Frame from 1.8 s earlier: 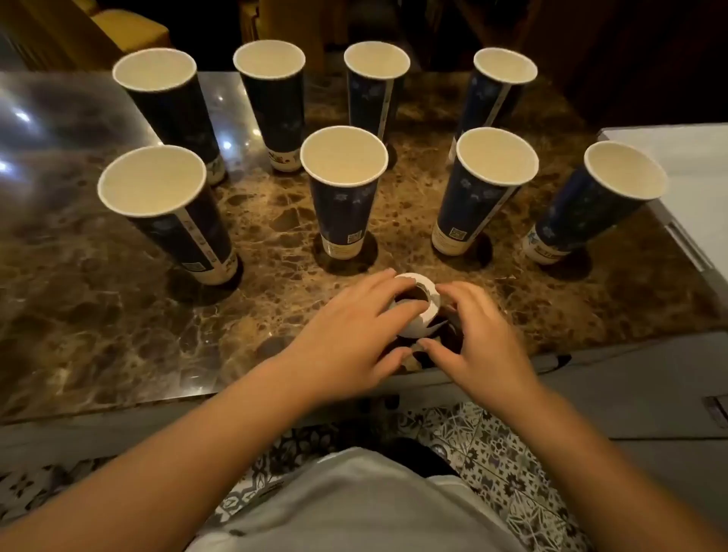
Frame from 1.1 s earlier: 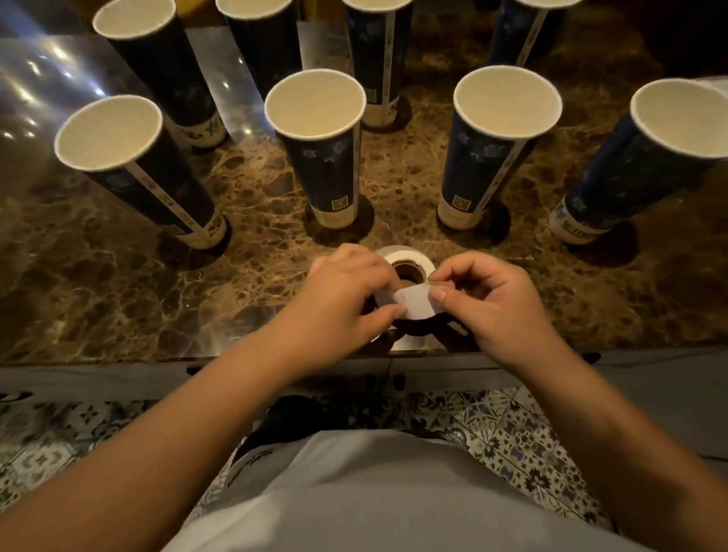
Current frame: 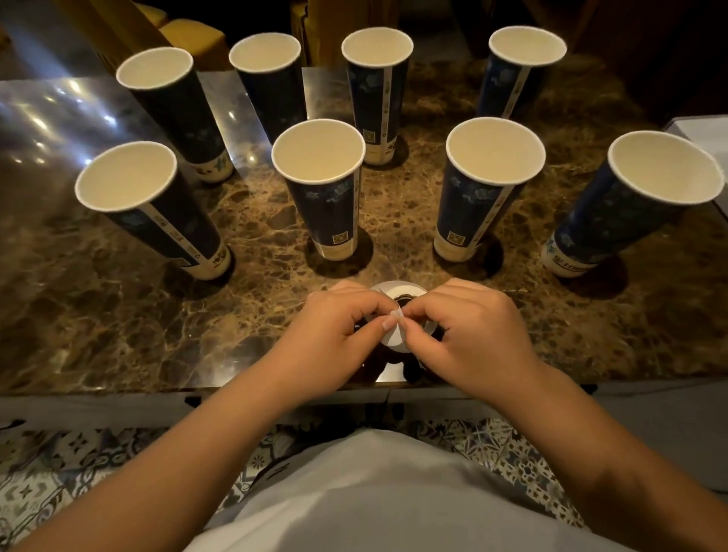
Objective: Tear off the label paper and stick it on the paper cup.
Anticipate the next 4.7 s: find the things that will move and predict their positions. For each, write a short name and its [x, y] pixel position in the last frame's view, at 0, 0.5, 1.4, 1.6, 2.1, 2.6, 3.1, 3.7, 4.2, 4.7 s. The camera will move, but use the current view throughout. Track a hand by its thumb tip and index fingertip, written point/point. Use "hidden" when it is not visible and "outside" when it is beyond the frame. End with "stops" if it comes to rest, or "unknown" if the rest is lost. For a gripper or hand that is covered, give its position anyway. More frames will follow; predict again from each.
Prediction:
blue paper cup: [157, 214] [157, 214] [157, 214] [157, 214] [157, 214] [157, 214] [157, 214] [162, 213] [170, 260] [209, 273]
white label roll: [400, 316] [347, 305] stops
white label sticker: [395, 323] [455, 274] [394, 342] [372, 320] [306, 305] [268, 313] [246, 303] [236, 294] [241, 295] [258, 300]
left hand: [395, 318]/[407, 322] [367, 292]/[362, 255] [393, 350]/[397, 348] [373, 332]/[373, 323] [304, 320]/[310, 317] [264, 326]/[263, 325] [238, 306]/[244, 302] [218, 252]/[159, 219] [188, 279]/[218, 269] [253, 323]/[252, 283]
right hand: [399, 316]/[400, 319] [472, 269]/[460, 278] [394, 336]/[386, 326] [377, 322]/[369, 314] [321, 310]/[316, 289] [251, 325]/[256, 319] [254, 296]/[241, 294] [247, 288]/[236, 273] [235, 291]/[238, 290] [246, 296]/[257, 297]

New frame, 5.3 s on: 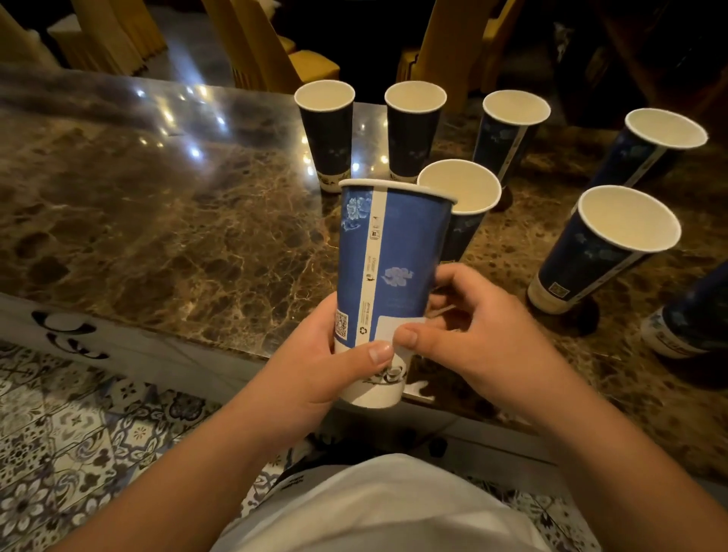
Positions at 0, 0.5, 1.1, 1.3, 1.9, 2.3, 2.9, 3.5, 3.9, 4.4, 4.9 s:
blue paper cup: [384, 287] [359, 290] [314, 224] [313, 213] [304, 212] stops
white label roll: [496, 321] [496, 321] [496, 321] [496, 321] [496, 321] [496, 348] [519, 361] [511, 368] [501, 364] [494, 365] [490, 361]
white label sticker: [398, 332] [365, 348] [323, 267] [320, 256] [315, 252] stops
white label sticker: hidden hidden hidden hidden hidden hidden hidden [500, 345] [498, 352] [499, 359] [541, 335]
left hand: [391, 355]/[387, 302] [372, 339]/[351, 279] [321, 270]/[298, 223] [316, 257]/[302, 218] [325, 306]/[292, 265] [449, 363]/[464, 313] [482, 359]/[488, 349] [500, 347]/[496, 352] [500, 356]/[506, 359] [483, 355]/[489, 361] [514, 321]/[518, 356]
right hand: [392, 328]/[409, 280] [379, 334]/[376, 273] [337, 260]/[341, 231] [327, 260]/[336, 226] [368, 281]/[368, 235] [487, 359]/[486, 319] [535, 347]/[532, 350] [548, 359]/[552, 334] [503, 360]/[502, 354] [522, 356]/[511, 362] [550, 349]/[554, 337]

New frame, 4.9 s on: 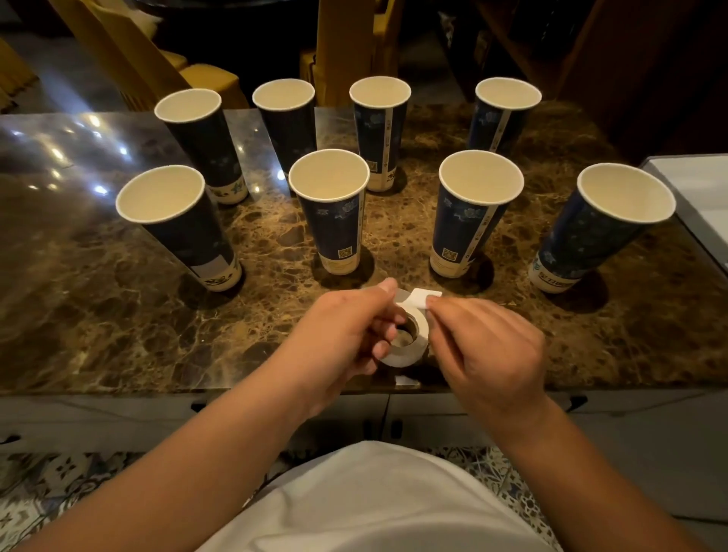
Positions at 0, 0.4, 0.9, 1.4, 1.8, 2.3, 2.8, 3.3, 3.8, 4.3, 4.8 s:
blue paper cup: [333, 212] [333, 212] [333, 212] [335, 202] [331, 214] [350, 219] [347, 212] [317, 204] stops
white label roll: [403, 336] [403, 336] [403, 336] [403, 336] [403, 336] [403, 336] [403, 336] [403, 336] [403, 336] [383, 332] [395, 330]
white label sticker: [422, 298] [394, 324] [392, 298] [386, 277] [381, 235] [373, 259] [356, 261] [330, 254] stops
left hand: [394, 291]/[405, 323] [390, 320]/[392, 329] [337, 266]/[306, 236] [357, 246]/[318, 198] [361, 239]/[325, 215] [372, 257]/[337, 211] [354, 260]/[339, 204] [319, 250]/[304, 206] [319, 256]/[301, 218] [350, 346]/[364, 305] [363, 308]/[364, 308]
right hand: [431, 309]/[434, 297] [416, 310]/[412, 284] [407, 294]/[401, 289] [398, 273]/[395, 267] [381, 232]/[385, 232] [374, 256]/[380, 261] [367, 255]/[368, 219] [341, 241]/[345, 213] [346, 252]/[351, 221] [355, 338]/[357, 313] [382, 297]/[380, 298]

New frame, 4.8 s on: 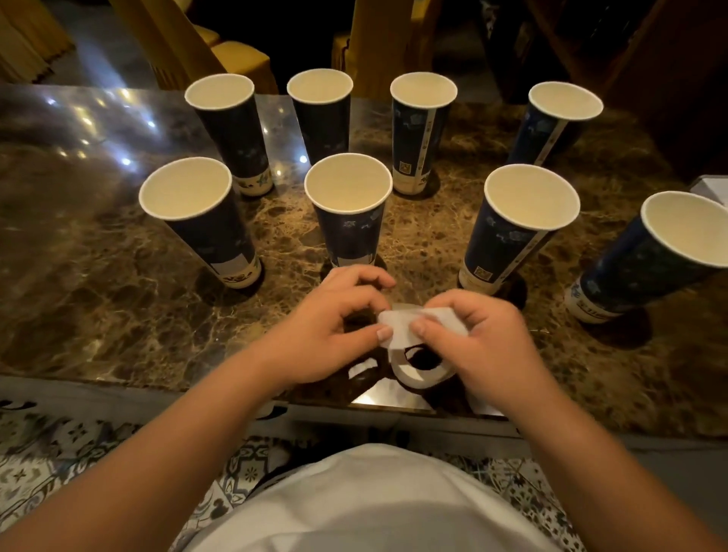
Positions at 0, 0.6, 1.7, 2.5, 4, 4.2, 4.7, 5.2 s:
blue paper cup: [514, 229] [514, 229] [514, 229] [514, 229] [514, 227] [516, 229] [492, 248] [496, 255]
white label sticker: hidden hidden [439, 335] [491, 296] [543, 282] [554, 287] [529, 276] [513, 283]
left hand: [390, 330]/[391, 328] [446, 323]/[451, 321] [445, 329]/[454, 335] [409, 295]/[401, 262] [517, 280]/[477, 195] [523, 267]/[498, 209] [496, 235]/[479, 230] [509, 277]/[473, 210]
right hand: [411, 320]/[410, 322] [513, 309]/[533, 287] [449, 334]/[449, 336] [515, 306]/[505, 306] [562, 290]/[562, 274] [570, 294]/[573, 279] [535, 275]/[540, 269] [515, 281]/[519, 276]

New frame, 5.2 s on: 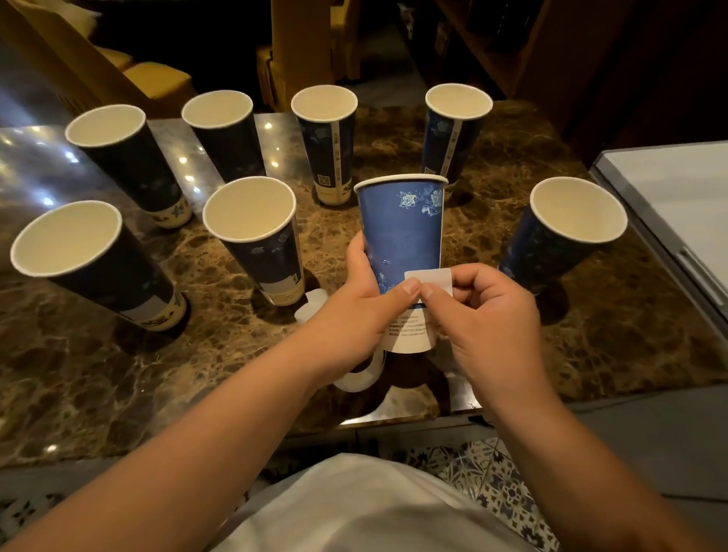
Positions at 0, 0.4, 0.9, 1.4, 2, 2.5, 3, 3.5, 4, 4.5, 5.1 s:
blue paper cup: [405, 259] [401, 267] [417, 241] [400, 235] stops
white label roll: [359, 369] [359, 369] [359, 369] [359, 369] [359, 369] [349, 361] [325, 363] [346, 360] [352, 364] [349, 374] [351, 377]
white label sticker: [428, 283] [420, 291] [409, 288] [396, 277] stops
white label sticker: hidden hidden hidden hidden hidden hidden hidden [334, 336] [352, 331] [338, 338] [344, 338]
left hand: [419, 279]/[381, 218] [416, 289]/[379, 222] [404, 282]/[396, 211] [392, 270]/[372, 213] [337, 317]/[330, 265] [305, 345]/[308, 336] [308, 350]/[320, 334] [326, 345]/[337, 329] [344, 333]/[351, 331] [339, 337]/[350, 346] [338, 340]/[348, 345]
right hand: [424, 283]/[427, 277] [424, 284]/[439, 298] [417, 276]/[422, 234] [403, 272]/[419, 223] [410, 310]/[413, 285] [356, 341]/[365, 307] [343, 310]/[343, 296] [403, 315]/[425, 296] [420, 312]/[466, 293] [342, 347]/[350, 337] [349, 337]/[359, 351]

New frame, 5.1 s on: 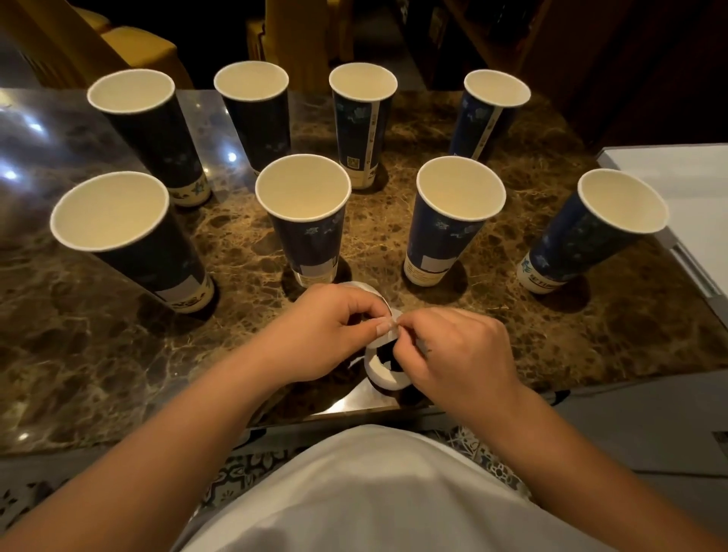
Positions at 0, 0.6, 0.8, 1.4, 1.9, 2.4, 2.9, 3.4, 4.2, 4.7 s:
blue paper cup: [590, 230] [590, 230] [590, 230] [590, 230] [590, 230] [578, 231] [592, 248] [599, 252] [573, 231] [575, 229]
white label sticker: [395, 322] [423, 280] [420, 296] [473, 326] [600, 295] [671, 288] [623, 276] [608, 280] [556, 275] [553, 273]
left hand: [390, 324]/[402, 329] [394, 265]/[394, 293] [403, 293]/[408, 317] [473, 316]/[463, 326] [568, 288]/[536, 219] [600, 265]/[558, 220] [594, 251]/[570, 259] [603, 288]/[578, 259] [553, 273]/[545, 217] [543, 298]/[516, 236]
right hand: [400, 321]/[407, 335] [443, 287]/[437, 279] [436, 301]/[436, 285] [466, 309]/[465, 308] [601, 294]/[609, 288] [663, 287]/[680, 280] [611, 273]/[621, 272] [608, 280]/[608, 292] [567, 272]/[577, 239] [554, 297]/[566, 295]

